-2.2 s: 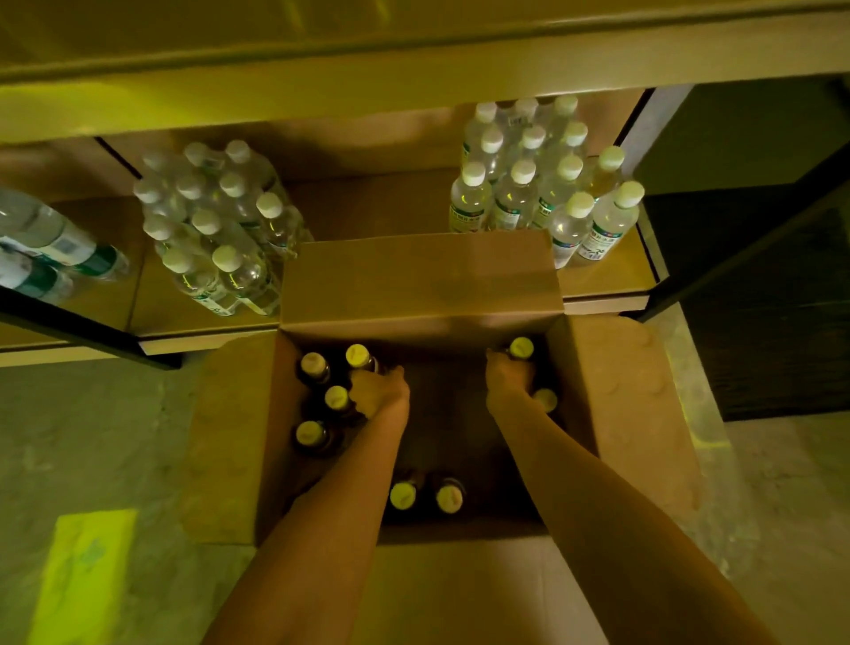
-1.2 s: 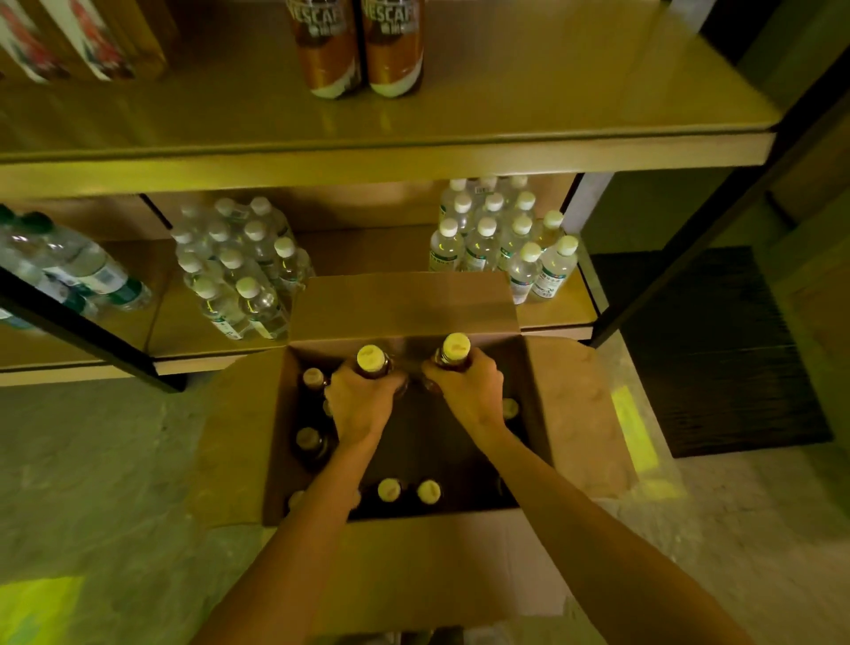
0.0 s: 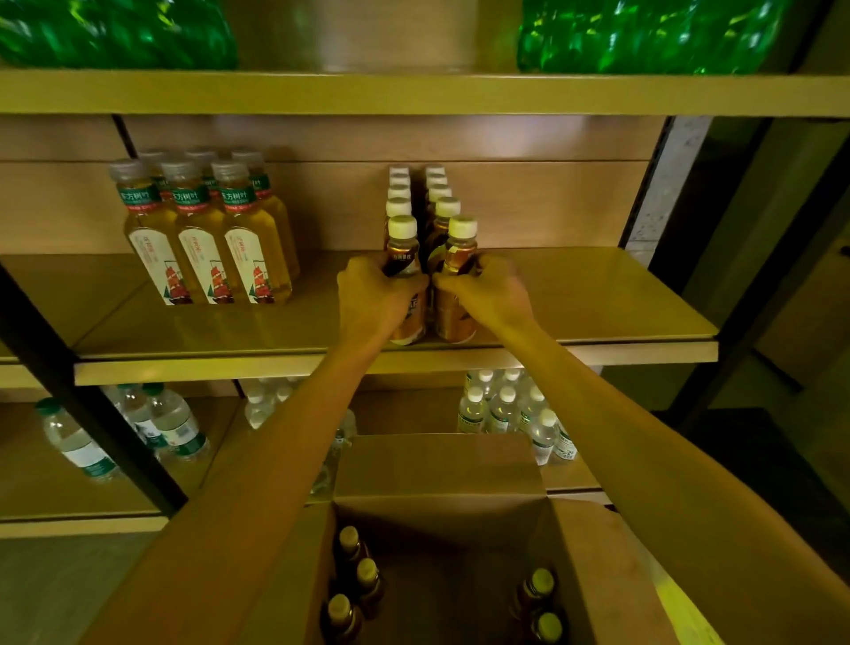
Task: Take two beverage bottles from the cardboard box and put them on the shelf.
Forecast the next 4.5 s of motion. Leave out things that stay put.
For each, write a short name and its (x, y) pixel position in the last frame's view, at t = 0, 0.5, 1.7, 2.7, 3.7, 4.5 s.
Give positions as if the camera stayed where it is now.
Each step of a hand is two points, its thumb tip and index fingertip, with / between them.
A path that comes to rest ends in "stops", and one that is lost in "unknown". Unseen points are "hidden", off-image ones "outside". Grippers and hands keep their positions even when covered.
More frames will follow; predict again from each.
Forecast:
brown Nescafe coffee bottle: (343, 621) (343, 621) hidden hidden (344, 620) (363, 579)
brown Nescafe coffee bottle: (371, 585) (371, 585) (371, 585) hidden (372, 579) (403, 551)
left hand: (426, 275)/(413, 263) (418, 306)/(405, 285) (424, 325)/(396, 300) (412, 597)/(378, 564) (352, 623)/(338, 641) (373, 575)/(364, 573)
right hand: (437, 276)/(445, 276) (435, 308)/(451, 284) (420, 321)/(461, 299) (444, 576)/(465, 535) (360, 595)/(371, 592) (379, 562)/(388, 544)

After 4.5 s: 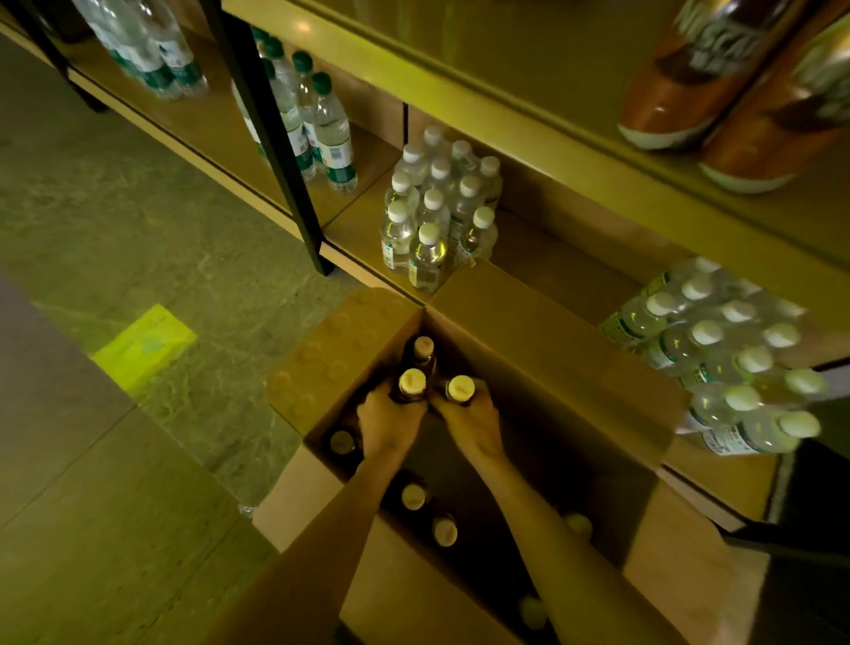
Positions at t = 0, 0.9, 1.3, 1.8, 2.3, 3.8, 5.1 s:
brown Nescafe coffee bottle: (410, 392) hidden outside outside outside outside outside
brown Nescafe coffee bottle: (460, 398) hidden outside outside outside outside outside

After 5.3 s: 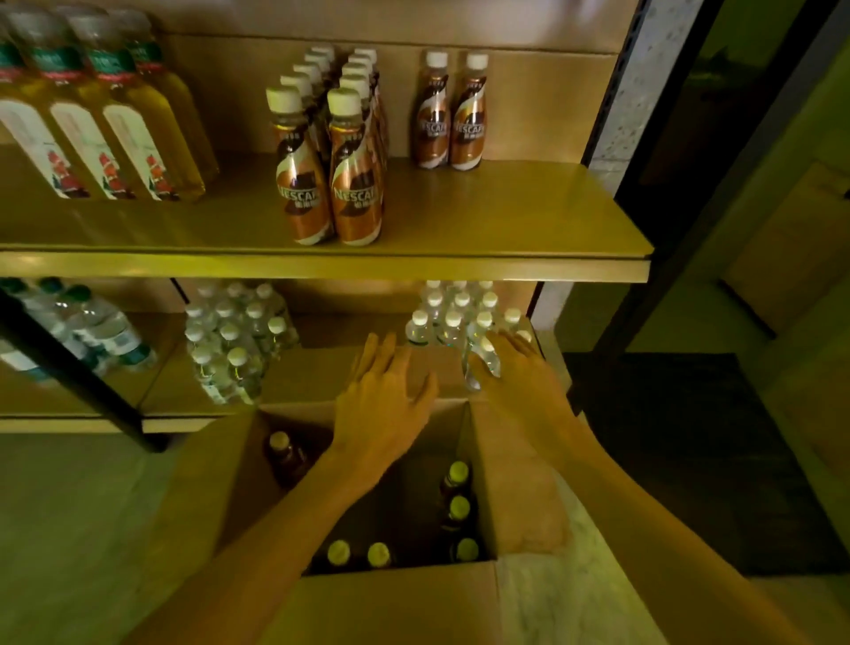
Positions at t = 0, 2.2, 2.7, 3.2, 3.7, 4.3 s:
brown Nescafe coffee bottle: (287, 459) (306, 438) (335, 391) (392, 273) (441, 151) (443, 147)
brown Nescafe coffee bottle: (454, 481) (441, 462) (422, 417) (470, 293) (505, 169) (502, 159)
left hand: (434, 373)/(410, 338) (327, 444)/(307, 452) (370, 415)/(358, 406) (424, 303)/(418, 281) (466, 170)/(460, 166) (473, 202)/(440, 169)
right hand: (476, 357)/(486, 335) (418, 454)/(434, 458) (403, 429)/(419, 417) (450, 309)/(469, 290) (481, 176)/(495, 170) (478, 211)/(505, 175)

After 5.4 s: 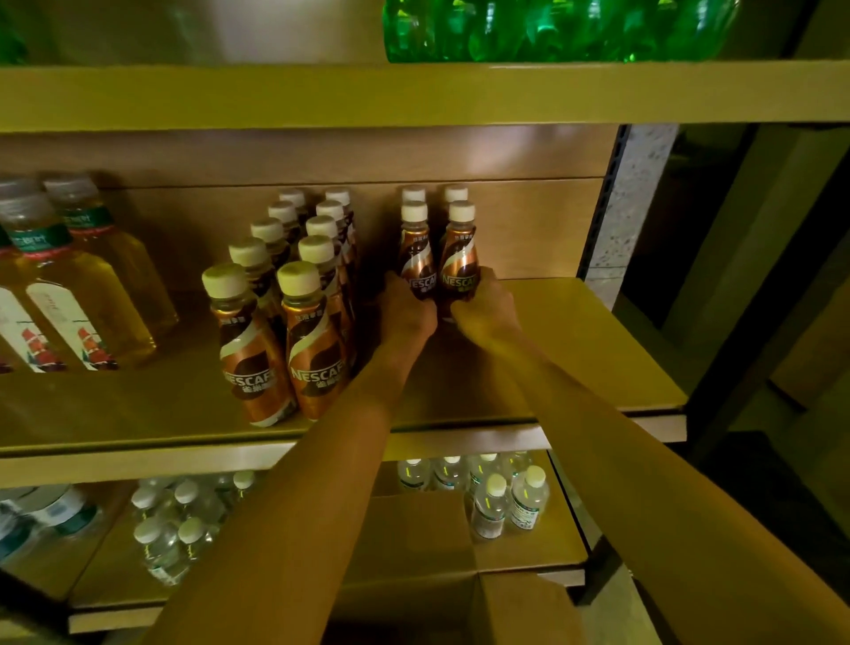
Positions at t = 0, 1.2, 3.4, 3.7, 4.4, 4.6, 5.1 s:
brown Nescafe coffee bottle: (417, 259) (415, 225) stops
brown Nescafe coffee bottle: (460, 259) (457, 236) stops
left hand: (428, 301)/(406, 273) (458, 341)/(428, 312) outside outside outside outside outside
right hand: (456, 307)/(469, 274) (487, 347)/(494, 335) unknown

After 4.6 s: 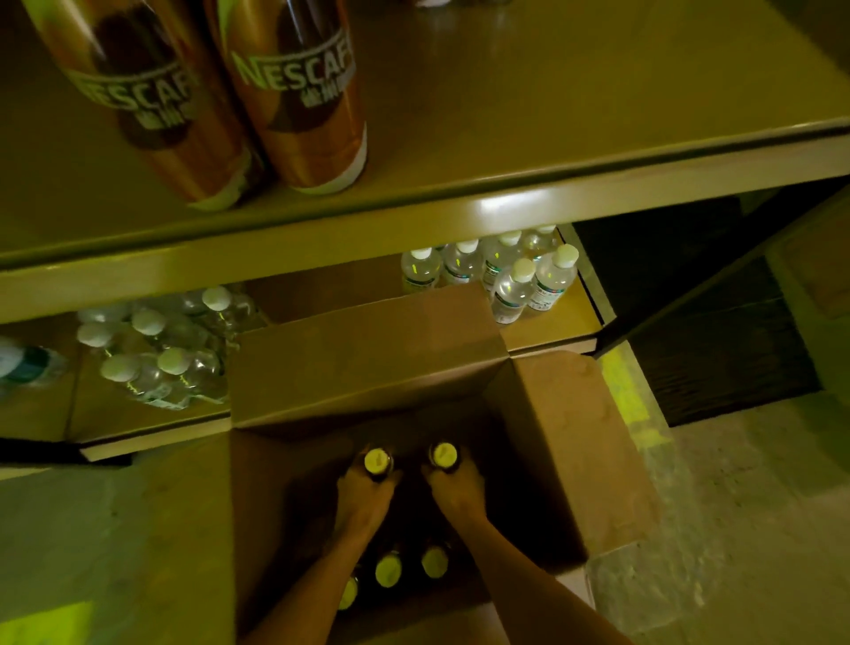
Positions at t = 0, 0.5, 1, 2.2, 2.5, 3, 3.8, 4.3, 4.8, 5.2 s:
brown Nescafe coffee bottle: (377, 468) (380, 465) (395, 444) outside outside outside outside outside outside outside
brown Nescafe coffee bottle: (444, 463) (431, 461) (483, 434) outside outside outside outside outside outside outside
left hand: (402, 474)/(391, 460) (408, 485)/(387, 455) (438, 476)/(413, 436) outside (574, 45)/outside (507, 55)/outside outside outside (532, 253)/(458, 142) (401, 489)/(352, 426)
right hand: (424, 467)/(441, 449) (418, 486)/(428, 439) (445, 468)/(458, 418) (588, 23)/outside (583, 88)/outside (549, 47)/outside outside outside (606, 183)/(645, 85) (475, 450)/(486, 375)

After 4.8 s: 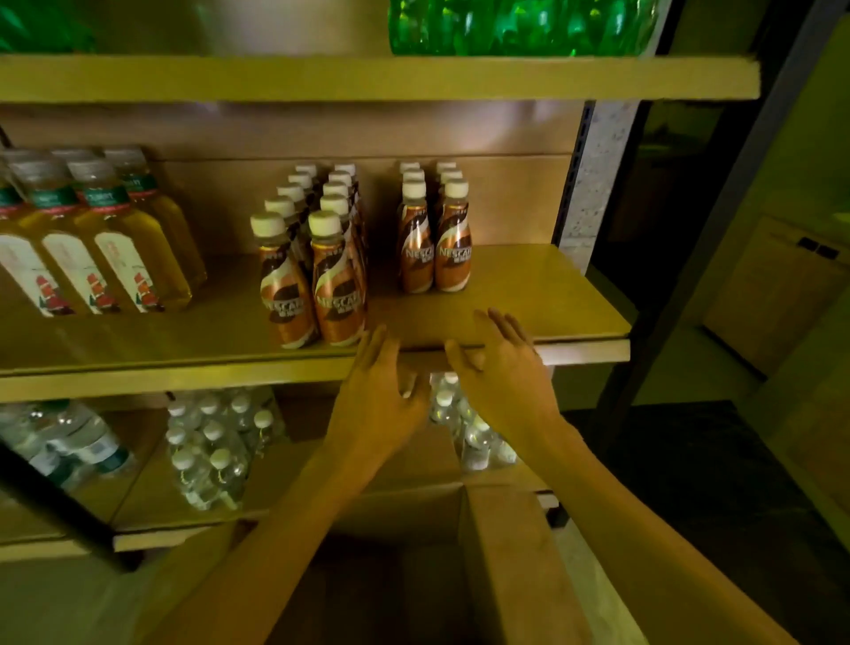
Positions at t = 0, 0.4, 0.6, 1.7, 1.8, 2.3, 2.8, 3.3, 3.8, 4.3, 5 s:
brown Nescafe coffee bottle: outside outside outside outside outside (349, 561) (371, 401) (408, 264) (415, 262) (417, 262) (415, 245)
brown Nescafe coffee bottle: outside outside outside outside outside (396, 548) (417, 401) (468, 265) (468, 264) (466, 262) (459, 244)
left hand: (425, 371)/(398, 325) (354, 541)/(331, 492) (322, 612)/(312, 560) outside outside (370, 584)/(369, 537) (397, 407)/(394, 383) (441, 254)/(432, 259) (445, 259)/(424, 249) (437, 301)/(410, 273) (439, 285)/(401, 259)
right hand: (451, 343)/(478, 310) (404, 507)/(422, 462) (397, 584)/(405, 536) outside outside (389, 572)/(393, 545) (419, 409)/(424, 385) (463, 254)/(465, 256) (460, 256)/(466, 260) (456, 307)/(471, 277) (447, 291)/(464, 261)

